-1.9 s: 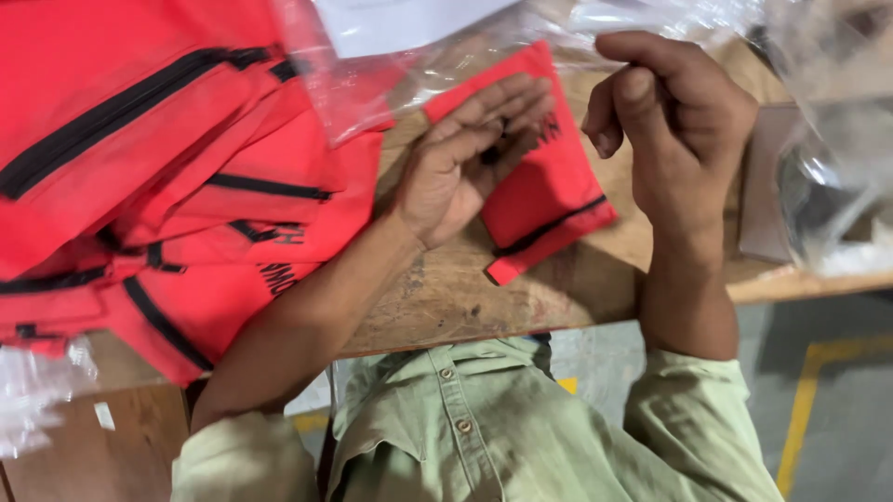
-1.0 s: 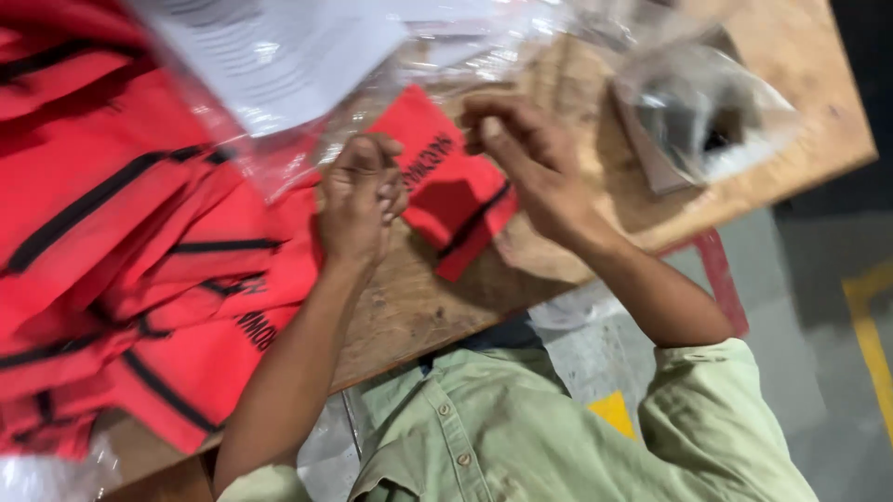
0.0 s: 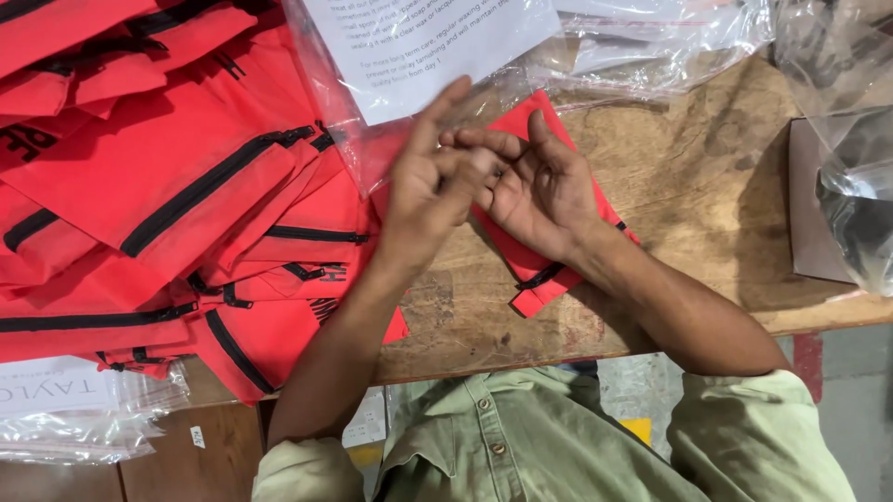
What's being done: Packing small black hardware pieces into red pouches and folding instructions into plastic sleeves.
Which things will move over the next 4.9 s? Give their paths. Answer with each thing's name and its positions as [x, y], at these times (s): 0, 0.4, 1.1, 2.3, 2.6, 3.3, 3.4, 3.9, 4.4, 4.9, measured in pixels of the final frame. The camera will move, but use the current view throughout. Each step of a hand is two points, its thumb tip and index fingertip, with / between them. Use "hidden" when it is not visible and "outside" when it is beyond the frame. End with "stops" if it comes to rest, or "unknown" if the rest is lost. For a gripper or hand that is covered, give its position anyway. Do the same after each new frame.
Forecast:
bunch of small black screws: [494, 172] [486, 172] [478, 181] [474, 174] [473, 177] [465, 179] stops
left hand: [491, 174]/[473, 90] [447, 148]/[483, 116] [454, 158]/[486, 117] [416, 140]/[421, 93] [434, 151]/[451, 96] [426, 145]/[433, 92] [436, 149]/[450, 92] [421, 140]/[430, 104] stops
right hand: [542, 111]/[466, 137] [540, 114]/[488, 146] [526, 124]/[464, 150] [530, 118]/[453, 140] [527, 121]/[453, 143] [517, 123]/[444, 151] [517, 125]/[453, 148] [525, 120]/[436, 145] [484, 159]/[449, 137] [490, 195]/[448, 139]

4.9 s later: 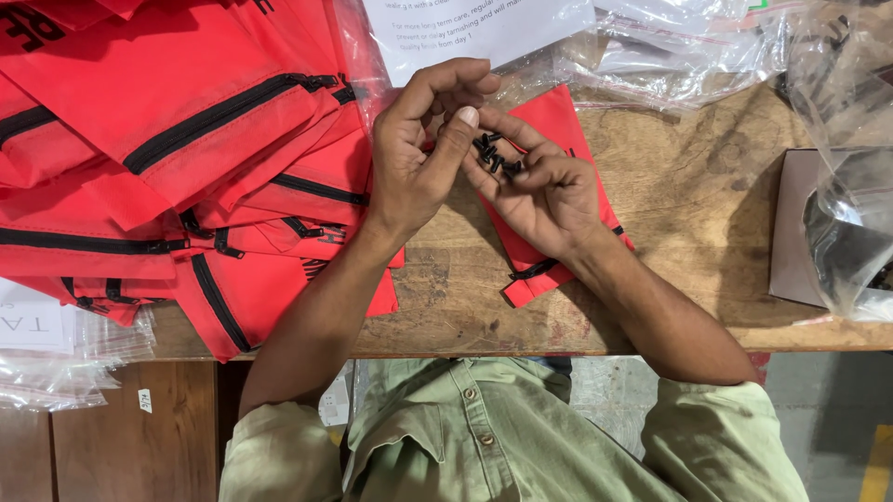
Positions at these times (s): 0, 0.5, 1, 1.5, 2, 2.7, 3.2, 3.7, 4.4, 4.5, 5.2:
red zippered HARDWARE pouch: [551, 202] [551, 202] [551, 202] [551, 202] [551, 186] [563, 194] [554, 193] [547, 190] [575, 214] [574, 219] [582, 215]
bunch of small black screws: [495, 155] [493, 151] [498, 158] [508, 156] [675, 267] [603, 268] hidden hidden hidden hidden hidden
left hand: [469, 112]/[477, 74] [460, 105]/[465, 75] [458, 106]/[463, 77] [461, 193]/[482, 198] [566, 245]/[562, 234] [583, 249]/[576, 235] [592, 255]/[581, 240] [590, 254]/[581, 236] [550, 290]/[552, 274] [578, 293]/[580, 274] [572, 297]/[580, 281]
right hand: [520, 177]/[482, 115] [506, 154]/[482, 114] [536, 140]/[480, 115] [583, 106]/[493, 111] [753, 254]/[692, 224] [676, 250]/[622, 242] [693, 215]/[604, 203] [688, 213]/[587, 186] [679, 232]/[677, 208] [613, 197]/[609, 176] [475, 128]/[444, 85]

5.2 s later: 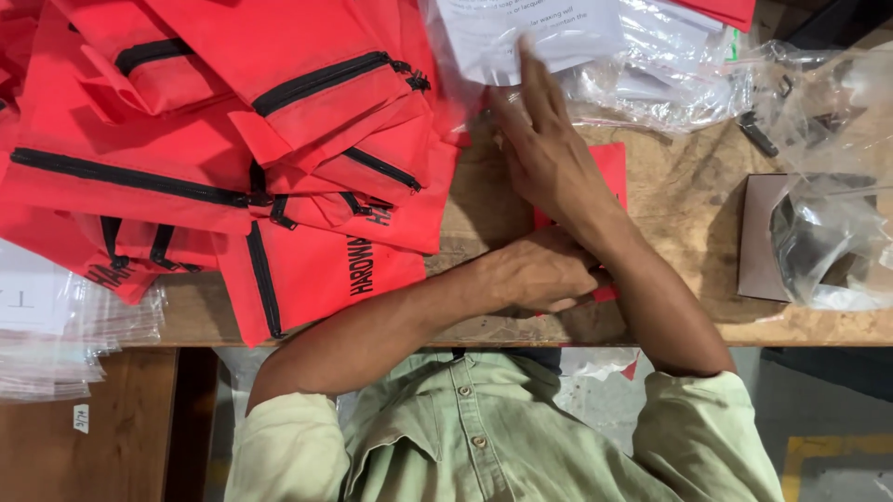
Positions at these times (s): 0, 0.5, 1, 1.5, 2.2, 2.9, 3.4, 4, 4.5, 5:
red zippered HARDWARE pouch: [583, 223] [575, 227] [574, 227] [575, 226] [587, 219] [602, 185] [599, 189] [590, 178] [584, 176] [589, 189]
clear plastic sleeve of instruction sheets: [523, 49] [521, 42] [509, 38] [508, 33] [511, 66] stops
left hand: [573, 296]/[580, 282] [568, 297]/[578, 285] [572, 297]/[577, 280] [575, 294]/[588, 278] [589, 270]/[597, 253] [591, 171]/[588, 166] [578, 171]/[576, 168] [556, 170]/[554, 169] [550, 153]/[543, 157] [564, 175]/[561, 175]
right hand: [509, 132]/[493, 89] [498, 87]/[500, 41] [497, 83]/[472, 49] [501, 74]/[470, 49] [619, 159]/[620, 139] [599, 264]/[616, 226] [857, 224]/[852, 216] [812, 110]/[811, 112] [821, 114]/[817, 114] [774, 293]/[779, 287]

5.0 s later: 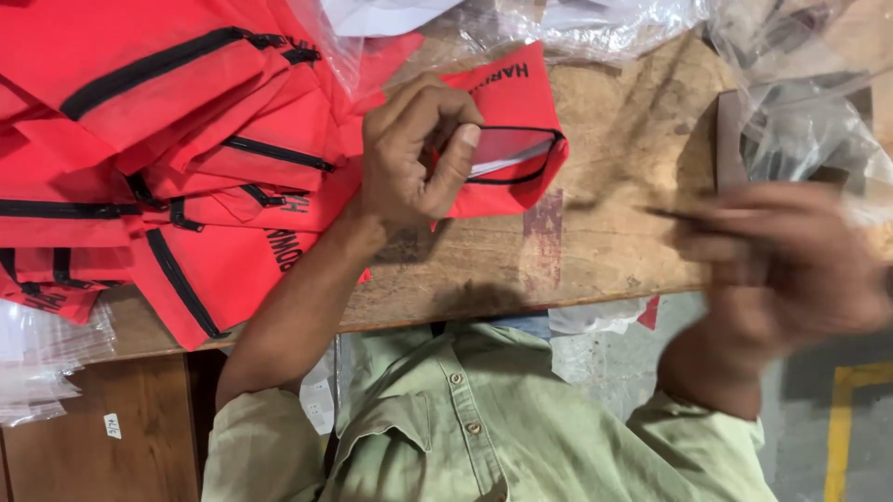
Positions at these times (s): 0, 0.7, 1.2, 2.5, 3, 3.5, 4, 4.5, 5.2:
red zippered HARDWARE pouch: [500, 137] [476, 149] [476, 134] [541, 136] hidden hidden hidden hidden hidden
white printed Swoon instruction sheet: [384, 14] [384, 14] [384, 14] [384, 14] [384, 14] [384, 14] [384, 14] [384, 14] outside
clear plastic sleeve of instruction sheets: [380, 28] [380, 28] [380, 28] [380, 28] [380, 28] [380, 28] outside outside outside
left hand: [472, 125]/[469, 125] [488, 137]/[486, 132] [472, 148]/[478, 132] [473, 185]/[468, 168] [508, 181]/[525, 160] [497, 201]/[516, 171] [476, 200]/[506, 173] stops
right hand: [723, 224]/[729, 215] [529, 198]/[508, 182] [466, 210]/[465, 195] [544, 153]/[560, 91] unknown

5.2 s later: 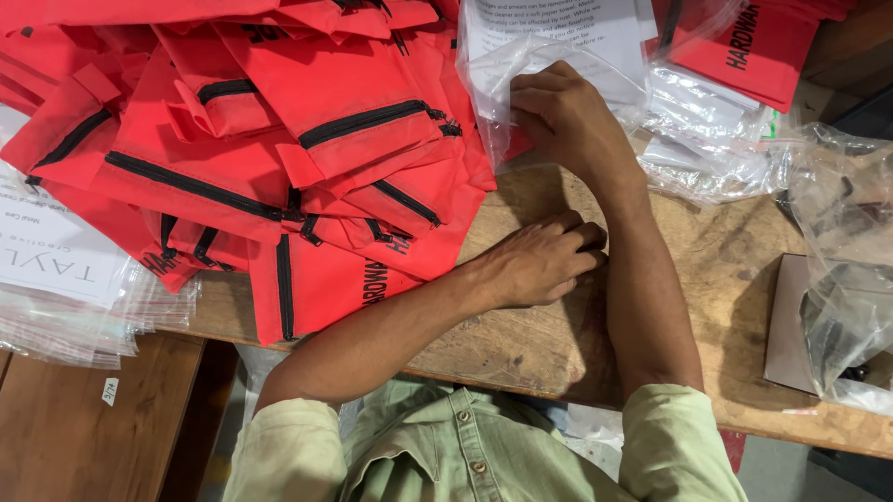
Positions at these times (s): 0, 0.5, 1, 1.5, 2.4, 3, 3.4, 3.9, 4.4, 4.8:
white printed Swoon instruction sheet: [555, 39] [567, 40] [572, 42] [574, 47] [567, 60] [561, 64] [557, 37] [514, 41] [546, 69] [572, 86]
clear plastic sleeve of instruction sheets: [551, 59] [561, 57] [568, 57] [566, 62] [575, 72] [558, 78] [546, 50] [498, 63] [539, 83] [542, 87]
left hand: [571, 277]/[598, 263] [564, 203]/[572, 170] [529, 162]/[509, 91] [532, 158]/[532, 120] [534, 138]/[522, 107] [537, 134]/[508, 124] [529, 130]/[510, 118] [520, 135]/[505, 131] [506, 133]/[501, 133] [506, 125]/[504, 136]
right hand: [525, 120]/[512, 98] [555, 97]/[549, 81] [540, 112]/[540, 101] [557, 86]/[573, 83] [537, 134]/[551, 135] [543, 126]/[538, 111] [544, 144]/[522, 114] [538, 126]/[532, 116] [534, 140]/[527, 124] [557, 102]/[553, 105]

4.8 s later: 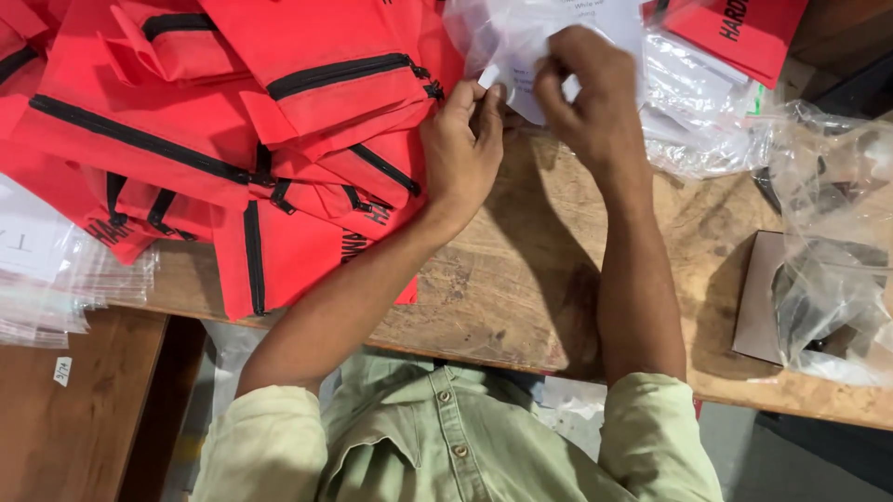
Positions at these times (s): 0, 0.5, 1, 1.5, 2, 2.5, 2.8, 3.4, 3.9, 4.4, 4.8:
white printed Swoon instruction sheet: [572, 49] [700, 138] [635, 187] [599, 214] [671, 213] [658, 249] [661, 245] [643, 268] [578, 264] stops
clear plastic sleeve of instruction sheets: [541, 49] [531, 18] [558, 65] [558, 65] [558, 65] [558, 65] [558, 65] [558, 65] [558, 65] [558, 65] hidden
left hand: [498, 90]/[495, 103] [493, 85]/[489, 101] [567, 148]/[564, 150] [560, 167]/[572, 135] [561, 172]/[574, 140] [564, 215]/[575, 184] [550, 179]/[558, 165] [541, 212]/[541, 186] [536, 207]/[548, 175] [537, 207]/[548, 187] [539, 206]/[555, 178]
right hand: [555, 67]/[552, 70] [697, 209]/[703, 196] unknown

